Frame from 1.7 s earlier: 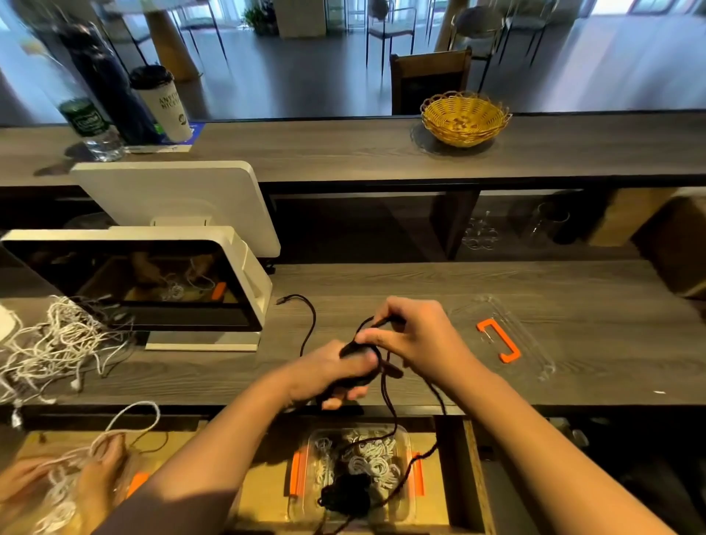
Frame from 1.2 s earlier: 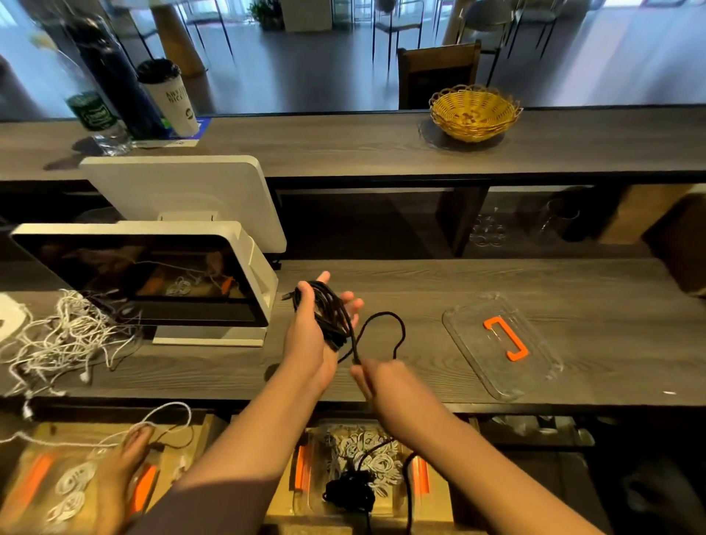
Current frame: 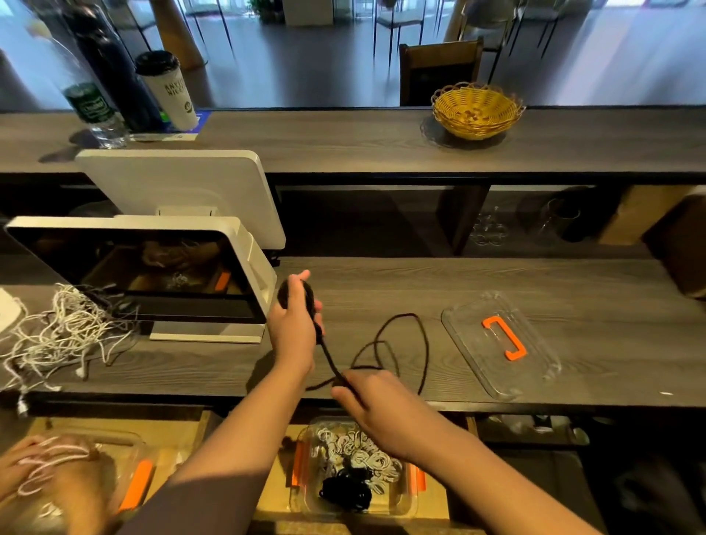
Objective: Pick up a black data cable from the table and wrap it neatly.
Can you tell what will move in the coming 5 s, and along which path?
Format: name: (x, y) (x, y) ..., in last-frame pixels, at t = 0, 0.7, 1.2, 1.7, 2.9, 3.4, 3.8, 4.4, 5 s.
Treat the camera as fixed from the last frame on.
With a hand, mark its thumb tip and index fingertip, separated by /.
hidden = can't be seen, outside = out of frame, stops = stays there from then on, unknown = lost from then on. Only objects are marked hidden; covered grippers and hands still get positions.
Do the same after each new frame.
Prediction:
black data cable: (306, 309) (333, 339) (331, 308) (349, 353) (383, 360) (341, 317) (365, 362) (378, 331) (402, 341)
left hand: (297, 275)/(314, 276) (327, 300)/(351, 308) (343, 283)/(351, 306) (360, 316)/(385, 332) (382, 322)/(396, 358) (318, 281)/(348, 277) (378, 314)/(382, 347) (370, 302)/(384, 299) (390, 322)/(400, 313)
right hand: (329, 387)/(338, 398) (380, 316)/(368, 325) (350, 361)/(354, 368) (373, 326)/(396, 351) (381, 321)/(390, 316) (360, 365)/(360, 382) (370, 341)/(357, 335) (360, 350)/(363, 374) (386, 373)/(381, 367)

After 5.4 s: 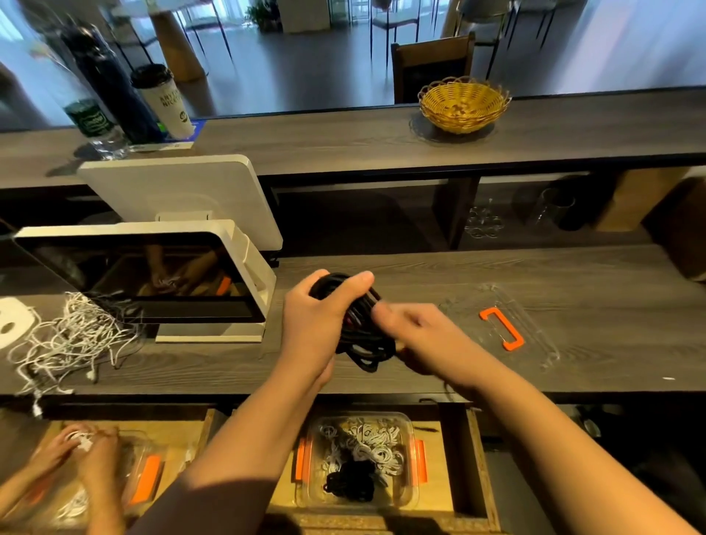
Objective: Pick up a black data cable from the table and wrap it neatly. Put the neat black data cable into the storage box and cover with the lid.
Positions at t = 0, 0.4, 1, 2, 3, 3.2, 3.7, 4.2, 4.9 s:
black data cable: (360, 322) (353, 291) (394, 332) (370, 312) (379, 332) (382, 331) (385, 459) (376, 476) (366, 484)
left hand: (368, 276)/(355, 288) (334, 255)/(326, 270) (380, 289)/(380, 300) (346, 289)/(357, 296) (349, 321)/(361, 323) (357, 324)/(366, 325) (375, 456)/(371, 452) (369, 472)/(367, 460) (451, 313)/(446, 298)
right hand: (363, 309)/(376, 348) (355, 357)/(352, 386) (404, 291)/(406, 296) (374, 354)/(373, 378) (389, 356)/(383, 362) (393, 358)/(393, 347) (385, 453)/(387, 467) (381, 466)/(383, 469) (506, 359)/(533, 355)

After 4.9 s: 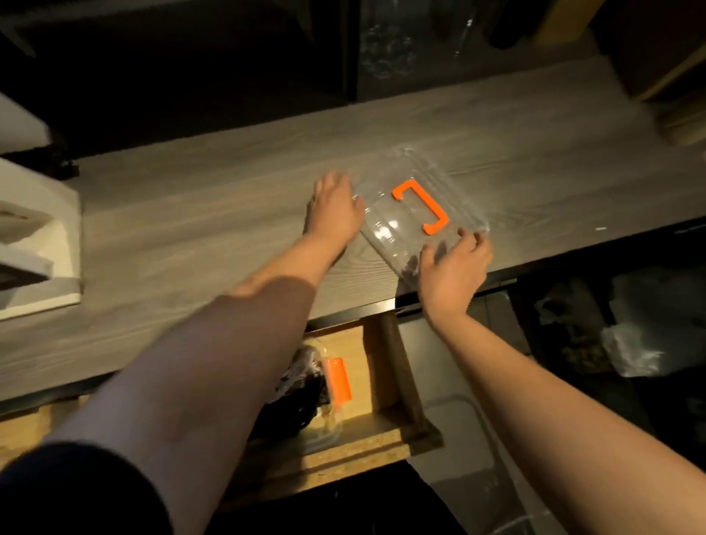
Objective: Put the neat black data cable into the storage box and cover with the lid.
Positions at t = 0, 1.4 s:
clear plastic lid with orange handle: (417, 212) (275, 399)
left hand: (356, 199)/(349, 179) (221, 422)/(206, 409)
right hand: (430, 249)/(463, 237) (325, 380)/(346, 358)

